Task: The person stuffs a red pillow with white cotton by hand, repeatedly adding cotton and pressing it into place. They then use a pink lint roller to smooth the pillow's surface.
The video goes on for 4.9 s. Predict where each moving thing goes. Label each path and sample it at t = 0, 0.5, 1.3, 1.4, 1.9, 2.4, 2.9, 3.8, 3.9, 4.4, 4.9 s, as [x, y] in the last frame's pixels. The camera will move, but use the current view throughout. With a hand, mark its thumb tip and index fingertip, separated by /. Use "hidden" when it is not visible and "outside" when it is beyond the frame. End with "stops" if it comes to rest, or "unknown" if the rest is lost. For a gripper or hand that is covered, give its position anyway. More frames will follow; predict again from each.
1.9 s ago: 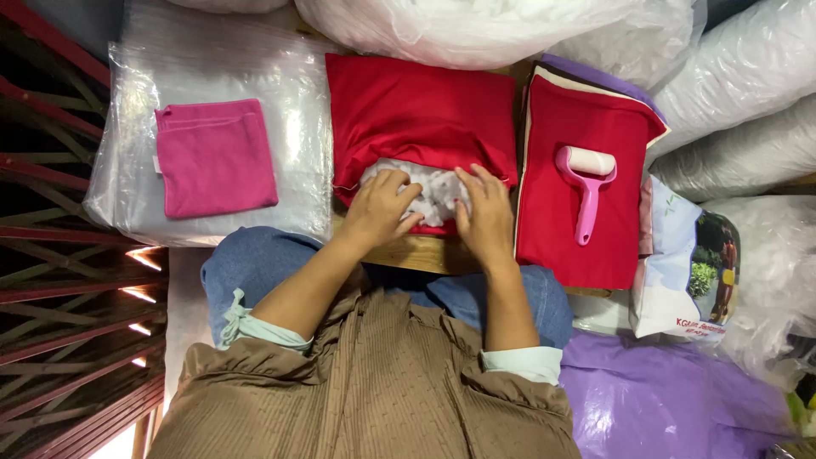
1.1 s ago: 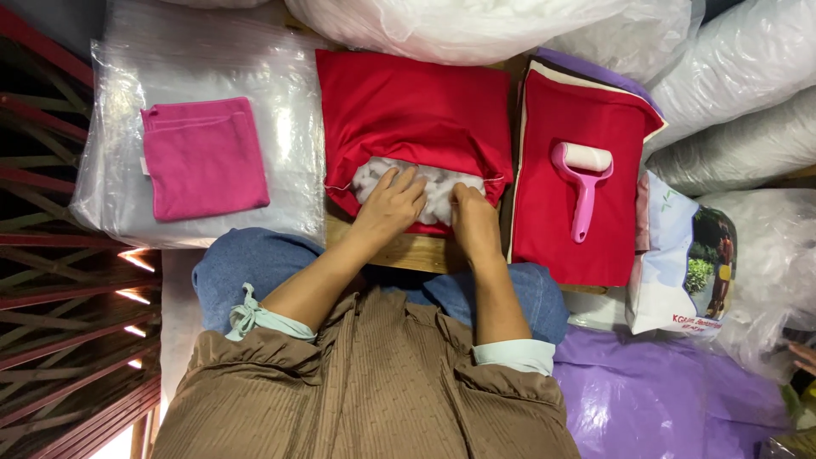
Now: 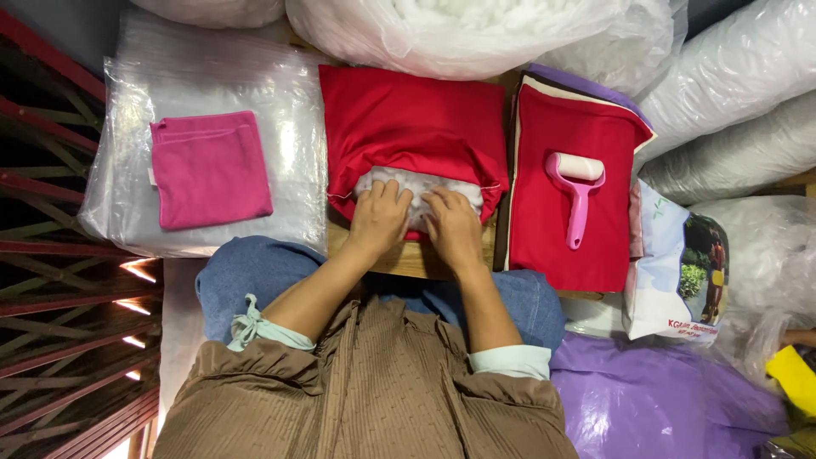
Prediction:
red pillow cover: [413, 143] [408, 144] [409, 149] [404, 127] stops
handful of white cotton: hidden hidden hidden hidden outside outside [412, 162] [422, 158] [425, 160] [477, 159] [499, 117]
left hand: [405, 211]/[403, 197] [426, 213]/[422, 206] [420, 202]/[422, 170] [446, 182]/[448, 144] outside unknown
right hand: [428, 218]/[425, 198] [453, 214]/[449, 203] [425, 204]/[434, 168] [445, 189]/[457, 144] outside outside [433, 200]/[430, 197] [429, 174]/[428, 169] [434, 172]/[433, 169] [493, 172]/[500, 162] [481, 118]/[503, 101]

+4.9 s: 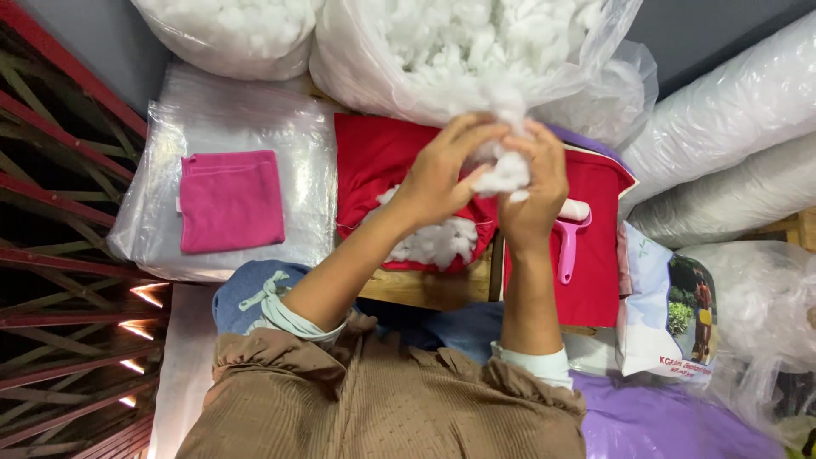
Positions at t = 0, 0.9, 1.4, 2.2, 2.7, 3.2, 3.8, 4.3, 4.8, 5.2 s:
red pillow cover: [405, 176] [405, 176] [405, 176] [417, 167] [423, 175] [416, 173] stops
handful of white cotton: [502, 156] [426, 220] [418, 219] [425, 228] [436, 234] [423, 226] [444, 223] [427, 225] hidden hidden
left hand: [487, 173]/[505, 129] [403, 223]/[404, 213] [400, 222]/[395, 215] [428, 241]/[424, 216] [407, 229]/[412, 216] [414, 250]/[410, 220] [405, 228]/[407, 217] [413, 233]/[409, 235] [385, 227]/[385, 228] [376, 225]/[376, 227]
right hand: [486, 156]/[506, 142] [456, 223]/[454, 208] [437, 227]/[439, 216] [440, 235]/[436, 214] [461, 241]/[463, 212] [441, 223]/[438, 212] [424, 235]/[422, 228] [438, 231]/[438, 209] [431, 231]/[427, 212] [420, 254]/[420, 252]

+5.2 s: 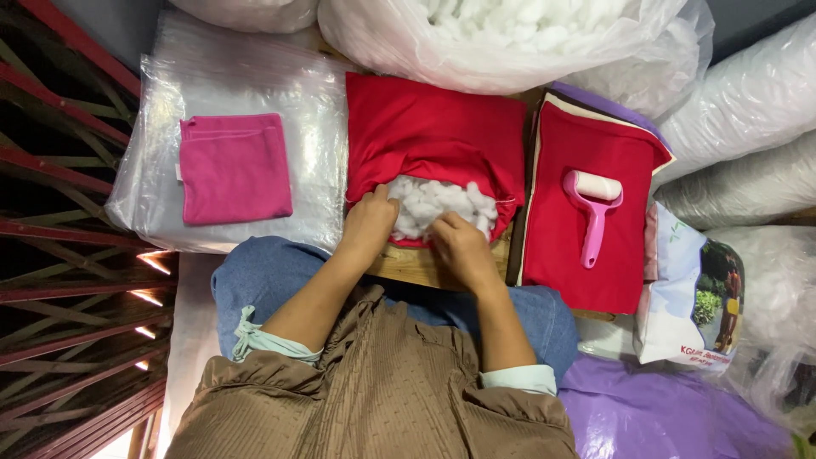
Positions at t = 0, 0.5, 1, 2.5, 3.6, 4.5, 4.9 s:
red pillow cover: [435, 152] [437, 153] [437, 154] [436, 155] [436, 155] [473, 192] [494, 211]
left hand: [385, 205]/[385, 207] [397, 202]/[400, 198] [379, 218]/[409, 190] [423, 222]/[428, 202] [399, 211]/[420, 200] [379, 148]/[372, 144] [391, 134]/[382, 102]
right hand: [431, 237]/[431, 235] [424, 208]/[423, 205] [437, 220]/[443, 192] [459, 238]/[459, 218] [450, 236]/[443, 203] [585, 181]/[598, 178] [628, 176]/[652, 145]

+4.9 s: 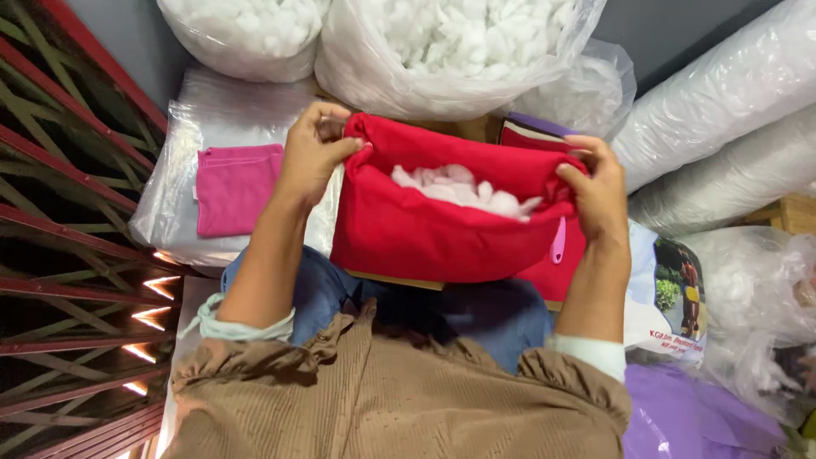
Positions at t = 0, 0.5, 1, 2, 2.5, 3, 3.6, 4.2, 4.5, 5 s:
red pillow cover: [453, 207] [414, 174] [409, 192] [396, 185] [398, 188] [397, 174] [403, 191] [408, 181] stops
left hand: [355, 143]/[345, 117] [311, 223]/[317, 188] [385, 240]/[369, 219] [387, 191]/[382, 169] [388, 165]/[383, 142] [366, 186]/[351, 161] [380, 256]/[379, 250] [368, 194]/[381, 169] [368, 170]/[372, 180] [359, 173]/[360, 166]
right hand: [561, 166]/[576, 138] [515, 229]/[505, 216] [445, 244]/[444, 217] [404, 193]/[414, 166] [408, 164]/[420, 141] [423, 199]/[436, 171] [479, 242]/[477, 236] [487, 189]/[488, 172] [465, 217]/[462, 206] [477, 197]/[479, 175]

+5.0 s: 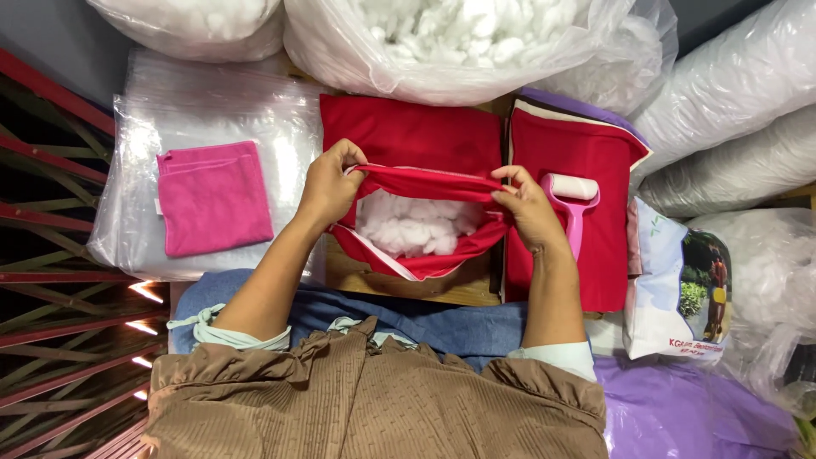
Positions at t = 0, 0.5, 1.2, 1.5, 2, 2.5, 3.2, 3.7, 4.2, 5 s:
left hand: [363, 173]/[364, 167] [371, 175]/[378, 161] [434, 226]/[442, 203] [404, 217]/[408, 183] [398, 228]/[408, 197] [415, 227]/[416, 190] [396, 226]/[412, 199] [413, 217]/[405, 183] [404, 235]/[410, 193] [473, 10]/outside
right hand: [493, 198]/[495, 173] [497, 198]/[489, 172] [445, 229]/[452, 195] [432, 224]/[449, 190] [423, 234]/[420, 211] [425, 232]/[427, 200] [443, 229]/[440, 193] [421, 231]/[419, 188] [430, 229]/[431, 188] [498, 22]/outside

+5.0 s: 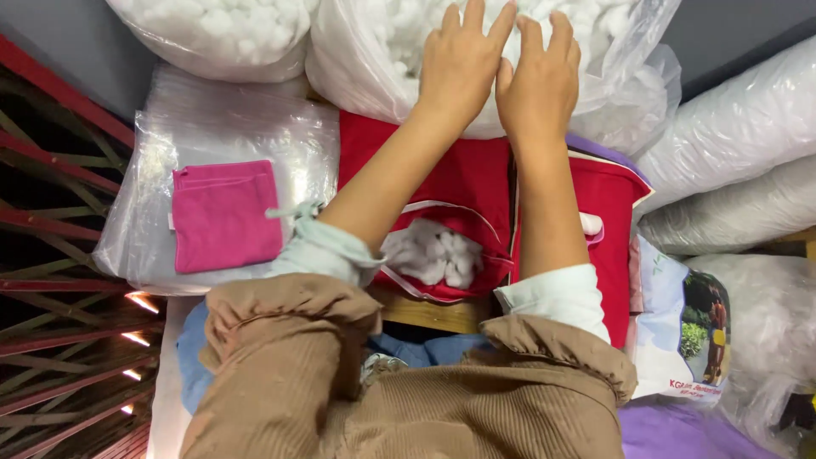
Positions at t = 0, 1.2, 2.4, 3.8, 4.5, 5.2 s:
red pillow cover: [430, 199] [430, 199] [416, 207] [422, 206] [414, 214] [417, 209]
left hand: [481, 57]/[501, 10] [408, 263]/[406, 247] [405, 249]/[408, 241] [417, 278]/[408, 260] [417, 281]/[428, 255] [405, 265]/[420, 234]
right hand: [505, 69]/[520, 23] [461, 254]/[449, 239] [437, 255]/[433, 244] [455, 270]/[456, 232] [453, 261]/[460, 242] [444, 255]/[458, 225]

